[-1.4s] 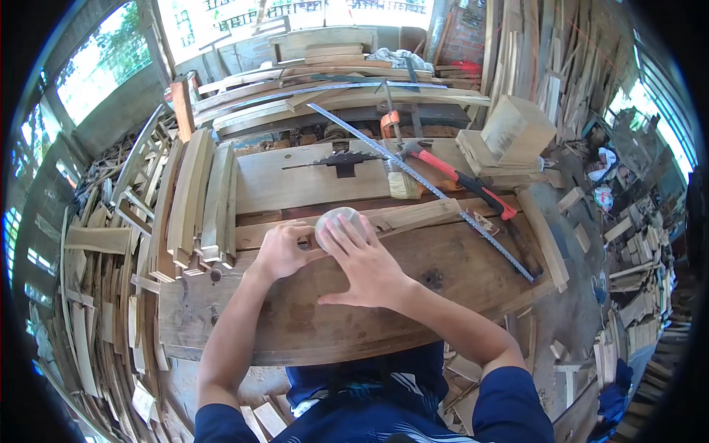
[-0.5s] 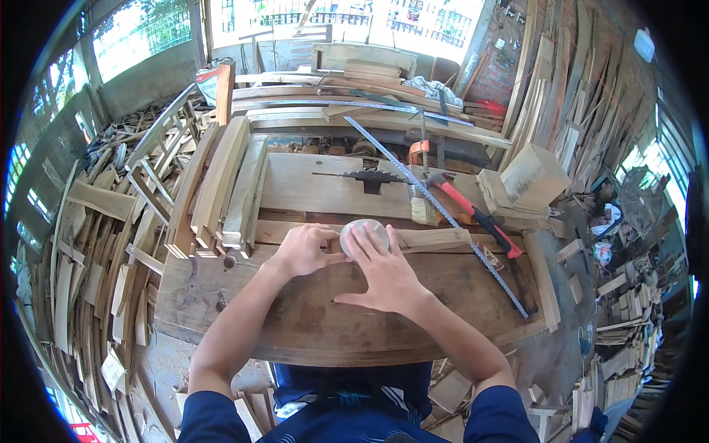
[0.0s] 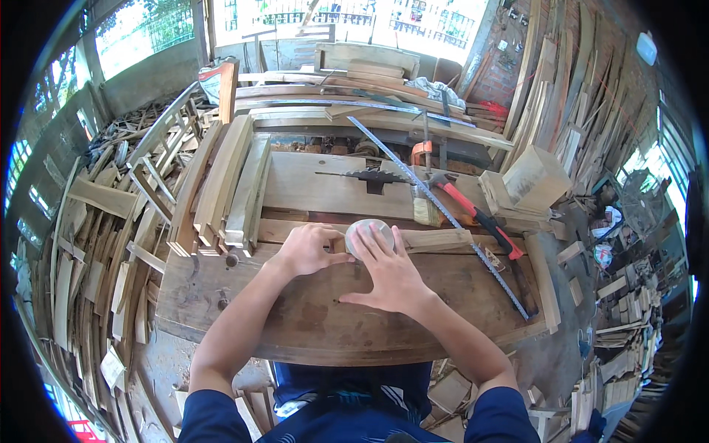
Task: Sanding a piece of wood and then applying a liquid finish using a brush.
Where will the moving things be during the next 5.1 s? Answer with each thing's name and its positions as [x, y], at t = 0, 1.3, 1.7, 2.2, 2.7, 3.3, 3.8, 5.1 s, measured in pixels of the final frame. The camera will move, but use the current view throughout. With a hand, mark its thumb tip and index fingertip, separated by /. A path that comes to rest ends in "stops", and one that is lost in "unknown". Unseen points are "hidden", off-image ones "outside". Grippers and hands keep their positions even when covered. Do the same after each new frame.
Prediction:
round sandpaper disc: [370, 239] [366, 234] [359, 229] [335, 225] [329, 224] [327, 238] [332, 219] [332, 231]
curved wood piece with tenon: [403, 240] [410, 242] [401, 239] [389, 232] [392, 234] [389, 240] [387, 241] [396, 238]
left hand: [353, 259]/[336, 248] [362, 269]/[367, 216] [353, 247]/[359, 233] [333, 215]/[337, 216] [320, 204]/[336, 204] [312, 213]/[333, 216] [317, 207]/[338, 225] [320, 210]/[334, 240]
right hand: [342, 299]/[358, 232] [358, 262]/[374, 208] [387, 260]/[393, 231] [396, 248]/[406, 225] [393, 247]/[403, 221] [390, 255]/[398, 228] [386, 257]/[395, 230] [391, 254]/[400, 230]

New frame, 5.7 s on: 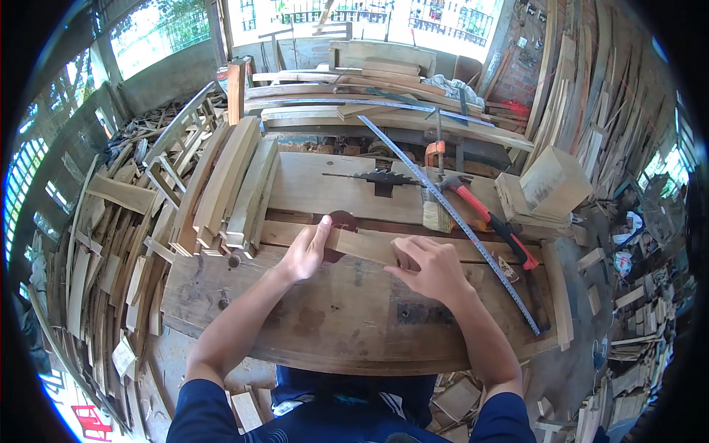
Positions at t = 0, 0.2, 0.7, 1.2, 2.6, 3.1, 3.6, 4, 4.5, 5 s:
round sandpaper disc: [338, 234] [335, 235] [336, 235] [336, 234] [338, 219] [337, 225] [332, 222] [338, 221] [343, 227] [336, 226]
left hand: [327, 215]/[338, 245] [324, 216]/[333, 245] [325, 213]/[333, 253] [327, 214]/[337, 248] [341, 224]/[338, 232] [336, 216]/[327, 238] [324, 208]/[320, 228] [323, 214]/[337, 221] [336, 228]/[334, 236] [334, 227]/[330, 233]

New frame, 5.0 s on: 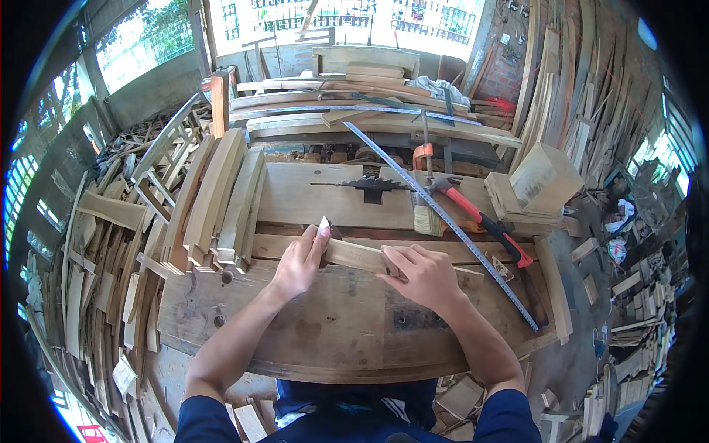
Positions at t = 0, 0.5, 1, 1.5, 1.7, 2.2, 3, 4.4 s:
round sandpaper disc: [328, 236] [330, 239] [329, 246] [323, 228] [326, 230] [331, 234] [338, 246] [329, 238]
left hand: [326, 237]/[323, 243] [325, 247]/[326, 237] [335, 264]/[323, 235] [324, 237]/[318, 232] [322, 229]/[322, 231] [319, 224]/[329, 237] [325, 242]/[343, 227] [326, 232]/[349, 242]
right hand: [383, 274]/[386, 248] [386, 282]/[390, 252] [392, 285]/[393, 256] [387, 279]/[391, 250] [385, 279]/[391, 251] [383, 279]/[391, 252] [392, 288]/[396, 257] [385, 279]/[393, 251]

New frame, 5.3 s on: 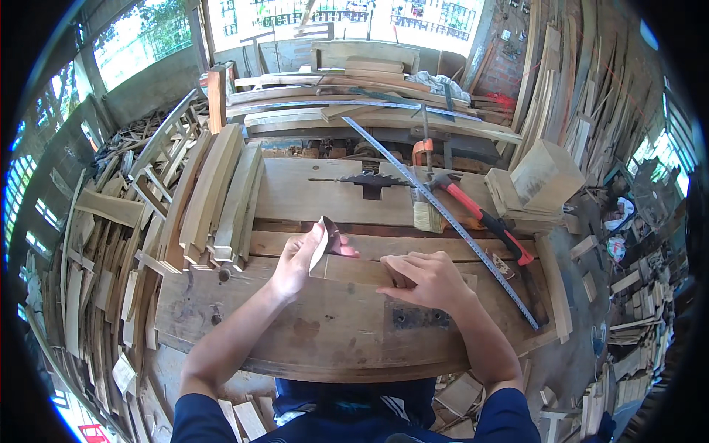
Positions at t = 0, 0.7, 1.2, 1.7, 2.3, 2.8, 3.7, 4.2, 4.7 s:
curved wood piece with tenon: [384, 275] [390, 265] [390, 267] [387, 271] [387, 260] [388, 256] [387, 261] [389, 253] [390, 255]
left hand: [315, 227]/[344, 243] [318, 234]/[346, 236] [318, 230]/[345, 239] [318, 228]/[342, 244] [306, 224]/[339, 226] [316, 216]/[342, 226] [313, 216]/[340, 229] [318, 225]/[342, 236] [312, 223]/[331, 234]
right hand: [381, 291]/[386, 261] [387, 284]/[392, 255] [383, 286]/[392, 259] [382, 289]/[390, 261] [383, 280]/[393, 251] [381, 277]/[391, 249] [381, 278]/[390, 250] [382, 272]/[396, 243] [382, 277]/[395, 248]

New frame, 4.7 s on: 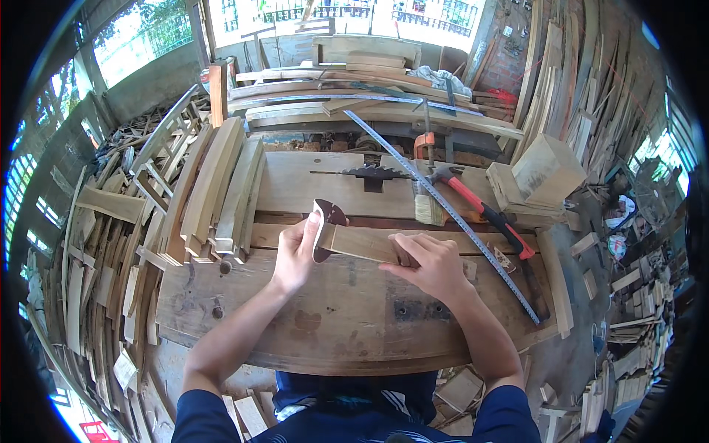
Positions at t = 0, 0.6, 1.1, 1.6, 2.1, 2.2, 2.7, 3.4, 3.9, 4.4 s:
round sandpaper disc: [326, 227] [333, 213] [327, 215] [323, 218] [341, 224] [341, 224] [337, 222] stops
left hand: [314, 215]/[333, 226] [319, 223]/[341, 209] [320, 229]/[345, 203] [337, 237]/[331, 196] [342, 235]/[330, 192] [341, 233]/[329, 192] [332, 227]/[330, 191] [318, 219]/[325, 204] stops
right hand: [384, 269]/[396, 240] [388, 262]/[402, 230] [385, 264]/[397, 234] [383, 262]/[397, 235] [391, 253]/[403, 227] [391, 252]/[402, 227] [388, 255]/[400, 228] stops

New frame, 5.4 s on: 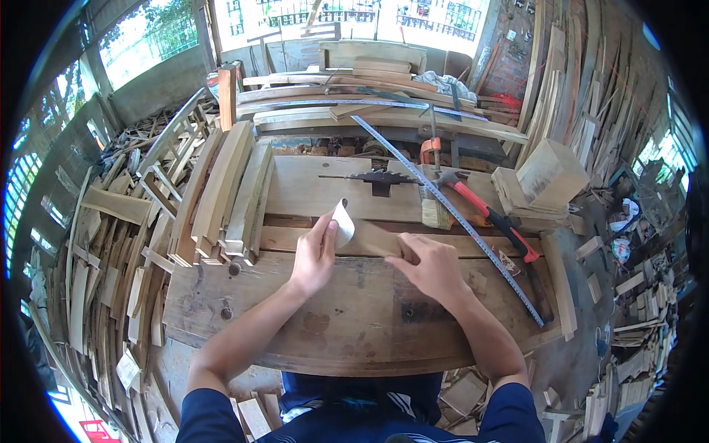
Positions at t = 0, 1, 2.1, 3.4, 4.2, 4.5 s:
left hand: [335, 223]/[339, 213] [333, 221]/[339, 210] [329, 217]/[337, 214] [328, 221]/[337, 218] [336, 221]/[351, 224] [339, 228]/[355, 224]
right hand: [392, 260]/[403, 238] [393, 262]/[405, 241] [388, 268]/[401, 244] [396, 256]/[409, 230] [398, 253]/[413, 228] [391, 260]/[407, 234]

